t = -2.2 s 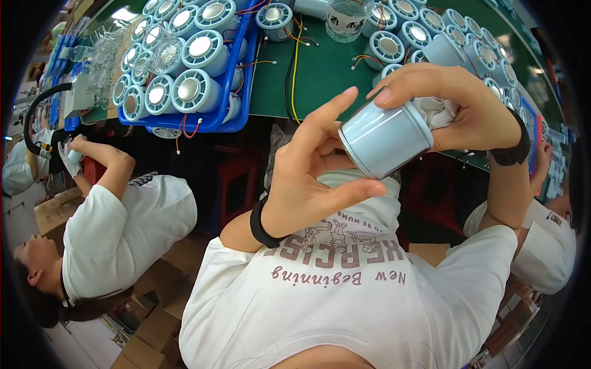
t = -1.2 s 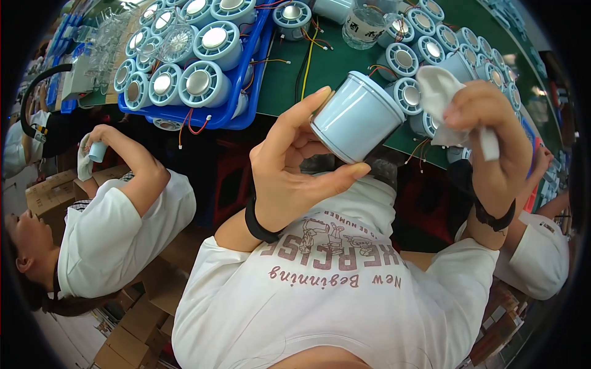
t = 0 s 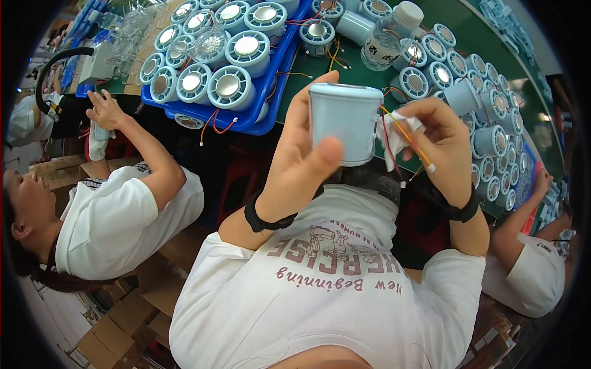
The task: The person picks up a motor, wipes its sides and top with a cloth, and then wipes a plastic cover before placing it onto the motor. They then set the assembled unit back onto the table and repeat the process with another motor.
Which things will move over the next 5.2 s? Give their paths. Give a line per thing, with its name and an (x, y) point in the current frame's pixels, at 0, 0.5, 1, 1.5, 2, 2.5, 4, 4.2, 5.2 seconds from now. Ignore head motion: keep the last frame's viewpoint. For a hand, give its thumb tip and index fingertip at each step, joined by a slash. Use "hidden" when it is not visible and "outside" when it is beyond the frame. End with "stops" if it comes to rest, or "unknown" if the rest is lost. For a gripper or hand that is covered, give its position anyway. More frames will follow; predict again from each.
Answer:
light blue cylindrical motor: (344, 124) (364, 129) (420, 151) (475, 64) stops
white wiping cloth: (397, 134) (416, 144) (453, 162) (491, 106) (511, 62) (520, 31) hidden hidden (462, 181)
light blue cylindrical motor: hidden hidden hidden hidden hidden hidden outside outside (415, 172)
left hand: (340, 146)/(331, 76) (376, 167)/(352, 84) (405, 176)/(420, 96) (383, 147)/(392, 109) (384, 139)/(394, 110) (373, 128)/(378, 106) (349, 114)/(354, 108) (348, 110)/(353, 105) (398, 221)/(395, 136)
right hand: (402, 127)/(398, 115) (427, 150)/(416, 131) (424, 178)/(435, 120) (468, 67)/(485, 72) (489, 72)/(494, 65) (514, 13)/outside outside outside (464, 197)/(430, 109)

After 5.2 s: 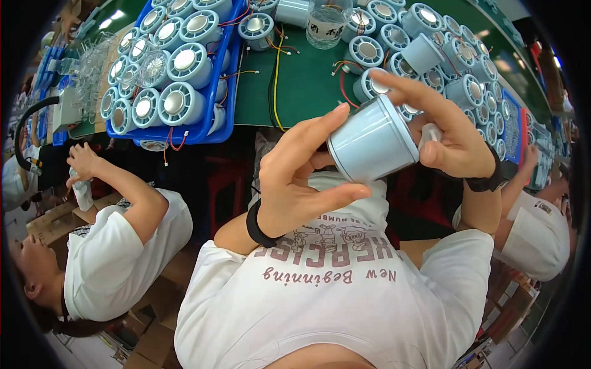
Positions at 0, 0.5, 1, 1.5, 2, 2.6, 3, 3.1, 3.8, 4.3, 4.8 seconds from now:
white wiping cloth: (429, 137) (433, 97) (406, 127) (530, 124) (499, 114) (524, 115) (488, 88) (471, 88) (412, 112) (420, 114) (402, 124)
light blue cylindrical motor: (373, 139) (354, 118) (360, 144) (513, 107) hidden hidden hidden hidden hidden hidden hidden
light blue cylindrical motor: (256, 30) (256, 30) (256, 30) (256, 30) (256, 30) (254, 28) (267, 42) (274, 51) (361, 114) (366, 128) (346, 133)
left hand: (369, 196)/(341, 107) (351, 165)/(323, 88) (313, 114)/(377, 138) (306, 98)/(318, 79) (298, 74)/(273, 52) (272, 38)/(251, 19) (285, 50)/(255, 27) (298, 55)/(252, 25) (344, 182)/(309, 60) (351, 162)/(334, 90) (340, 172)/(337, 92)
right hand: (432, 153)/(379, 70) (440, 113)/(409, 57) (390, 167)/(369, 103) (509, 120)/(523, 93) (485, 113)/(491, 84) (511, 103)/(511, 78) (459, 80)/(450, 49) (439, 87)/(427, 50) (369, 141)/(370, 67) (366, 169)/(397, 53) (376, 193)/(393, 131)

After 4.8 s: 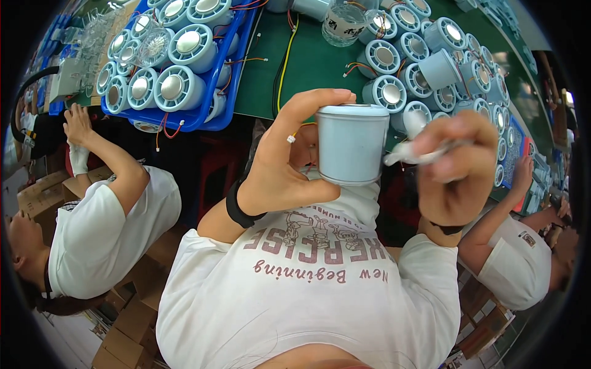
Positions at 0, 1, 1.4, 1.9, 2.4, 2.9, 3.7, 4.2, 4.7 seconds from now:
white wiping cloth: (413, 148) (342, 163) (355, 198) (382, 140) (436, 1) outside outside (349, 3) (332, 115)
light blue cylindrical motor: (352, 144) (313, 169) (308, 169) (321, 142) (314, 86) (303, 87) (297, 86) (285, 124) (315, 133)
clear plastic bottle with white cap: (346, 20) (346, 20) (346, 20) (346, 20) (346, 20) (348, 17) (362, 62) (334, 36) (338, 40)
left hand: (339, 180)/(350, 100) (315, 194)/(308, 130) (312, 198)/(300, 124) (318, 168)/(320, 111) (323, 115)/(326, 89) (315, 107)/(307, 90) (311, 109)/(300, 77) (258, 140)/(263, 88) (296, 133)/(316, 84)
right hand: (373, 209)/(404, 156) (331, 215)/(331, 171) (355, 211)/(351, 193) (389, 144)/(390, 124) outside outside (373, 26)/(341, 20) (339, 8)/outside (354, 131)/(342, 101)

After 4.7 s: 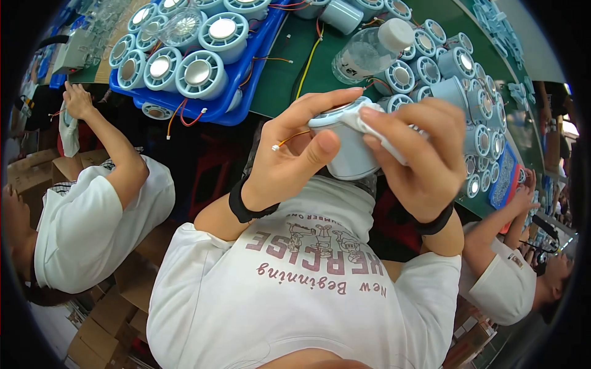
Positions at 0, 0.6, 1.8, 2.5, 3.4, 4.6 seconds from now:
white wiping cloth: (368, 125) (397, 154) (407, 156) (523, 176) hidden hidden
light blue cylindrical motor: (345, 140) (362, 155) (366, 145) (356, 123) (351, 104) (351, 104)
light blue cylindrical motor: hidden hidden hidden hidden (501, 99) (468, 188)
left hand: (334, 137)/(350, 94) (357, 170)/(367, 113) (364, 177)/(371, 117) (357, 141)/(350, 89) (336, 146)/(303, 92) (455, 203)/(459, 155)
right hand: (382, 142)/(384, 114) (391, 174)/(394, 157) (405, 170)/(417, 145) (538, 155)/(535, 137) (495, 94)/(501, 93) (510, 179)/(478, 151)

